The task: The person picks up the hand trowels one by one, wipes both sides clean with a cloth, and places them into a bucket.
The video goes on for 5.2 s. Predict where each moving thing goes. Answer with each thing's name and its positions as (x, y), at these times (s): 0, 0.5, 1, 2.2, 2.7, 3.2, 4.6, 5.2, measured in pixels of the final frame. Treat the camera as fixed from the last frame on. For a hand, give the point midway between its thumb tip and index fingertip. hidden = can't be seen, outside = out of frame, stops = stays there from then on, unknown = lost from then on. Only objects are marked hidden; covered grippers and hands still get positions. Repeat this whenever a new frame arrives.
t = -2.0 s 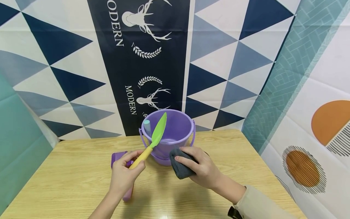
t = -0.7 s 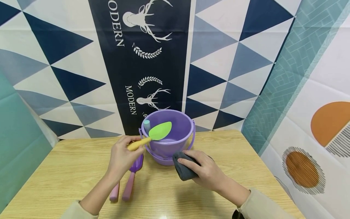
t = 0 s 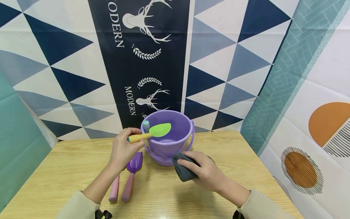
left hand: (147, 137) (149, 133) (150, 125) (154, 120) (154, 122) (154, 123) (153, 126) (143, 131)
right hand: (188, 166) (188, 166) (186, 167) (187, 169) (186, 171) (187, 170) (190, 173) (190, 173)

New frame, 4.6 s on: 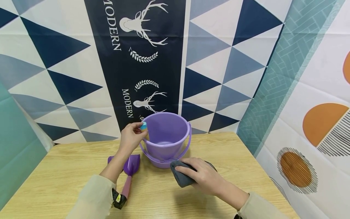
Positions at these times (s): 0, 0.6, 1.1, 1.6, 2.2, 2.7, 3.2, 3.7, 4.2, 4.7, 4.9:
left hand: (151, 128) (140, 133) (131, 144) (122, 153) (116, 161) (115, 171) (116, 179) (119, 182) (118, 184) (115, 179) (115, 177)

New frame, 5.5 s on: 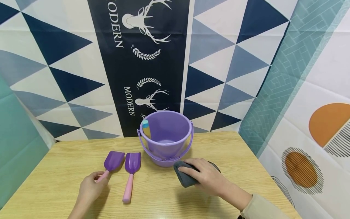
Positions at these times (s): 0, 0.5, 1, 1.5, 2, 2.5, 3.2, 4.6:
purple shovel with pink handle: (108, 171) (110, 171) (121, 173) (128, 176) (134, 177) (145, 179) (154, 176) (154, 171)
dark gray cloth: (190, 172) (190, 171) (188, 171) (187, 171) (186, 171) (183, 170) (177, 173) (189, 168)
left hand: (111, 175) (112, 177) (119, 181) (125, 185) (133, 185) (140, 187) (150, 184) (150, 181)
right hand: (191, 175) (189, 174) (188, 173) (187, 173) (186, 173) (181, 172) (170, 175) (178, 178)

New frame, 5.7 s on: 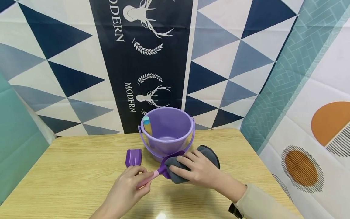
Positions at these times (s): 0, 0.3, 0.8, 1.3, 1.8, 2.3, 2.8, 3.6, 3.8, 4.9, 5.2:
purple shovel with pink handle: (161, 170) (162, 172) (159, 169) (160, 168) (158, 169) (160, 171) (157, 169) (161, 167) (160, 166) (165, 160) (169, 161)
dark gray cloth: (189, 165) (187, 167) (193, 159) (186, 165) (195, 158) (189, 163) (197, 156) (189, 168) (192, 167) (198, 152) (196, 150)
left hand: (158, 179) (160, 181) (153, 179) (155, 178) (153, 179) (157, 178) (151, 179) (155, 177) (154, 176) (161, 171) (166, 171)
right hand: (179, 170) (176, 171) (182, 165) (174, 169) (181, 164) (176, 166) (185, 163) (178, 173) (180, 171) (197, 145) (197, 143)

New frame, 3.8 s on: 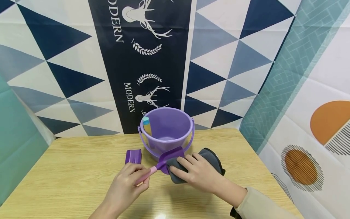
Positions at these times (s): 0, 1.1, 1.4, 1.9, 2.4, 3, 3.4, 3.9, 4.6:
purple shovel with pink handle: (159, 165) (164, 160) (168, 160) (170, 156) (169, 158) (168, 158) (171, 161) (166, 158) (167, 159)
dark gray cloth: (191, 166) (197, 151) (196, 149) (189, 154) (191, 151) (193, 151) (192, 145) (189, 152) (188, 152)
left hand: (154, 176) (160, 170) (165, 171) (168, 168) (167, 170) (166, 169) (169, 172) (164, 170) (166, 171)
right hand: (180, 170) (197, 144) (196, 142) (189, 154) (189, 151) (192, 152) (192, 145) (188, 152) (187, 152)

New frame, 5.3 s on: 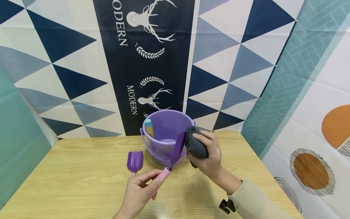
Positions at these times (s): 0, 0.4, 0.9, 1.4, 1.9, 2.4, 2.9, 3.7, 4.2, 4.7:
purple shovel with pink handle: (171, 164) (162, 158) (168, 160) (165, 158) (166, 160) (163, 157) (163, 156) (164, 157) (167, 161) (165, 156)
dark gray cloth: (197, 144) (185, 160) (195, 141) (187, 150) (194, 142) (185, 153) (191, 145) (186, 157) (194, 148) (186, 161)
left hand: (168, 175) (162, 171) (166, 175) (166, 171) (165, 174) (165, 169) (165, 169) (165, 170) (166, 172) (164, 168)
right hand: (197, 143) (184, 159) (197, 135) (188, 145) (195, 134) (185, 147) (192, 141) (181, 160) (187, 150) (180, 165)

